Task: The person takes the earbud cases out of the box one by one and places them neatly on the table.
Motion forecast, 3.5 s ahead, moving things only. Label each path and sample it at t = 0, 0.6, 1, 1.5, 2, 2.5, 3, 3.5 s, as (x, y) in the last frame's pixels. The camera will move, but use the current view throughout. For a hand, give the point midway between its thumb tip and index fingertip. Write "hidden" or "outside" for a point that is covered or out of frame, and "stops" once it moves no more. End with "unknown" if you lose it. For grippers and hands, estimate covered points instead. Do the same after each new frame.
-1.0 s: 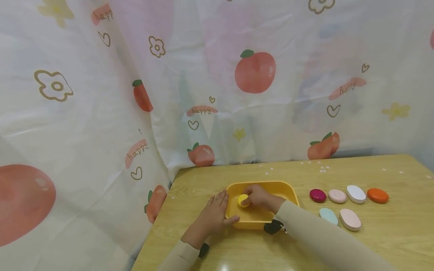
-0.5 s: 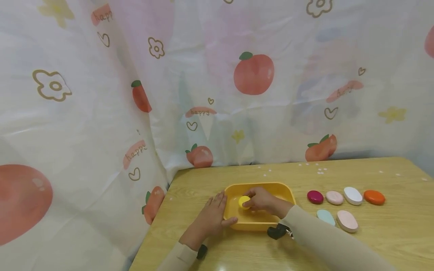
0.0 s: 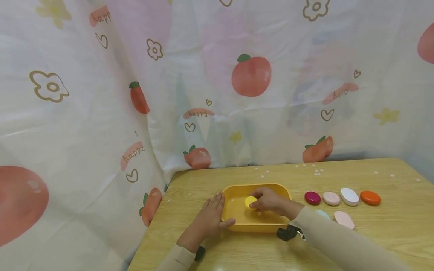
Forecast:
yellow earbud case: (251, 202) (265, 202) (273, 199) (287, 198) (306, 200) (326, 205) (342, 210) (357, 215)
right hand: (256, 203) (269, 201) (276, 198) (291, 196) (311, 198) (331, 202) (347, 206) (361, 210)

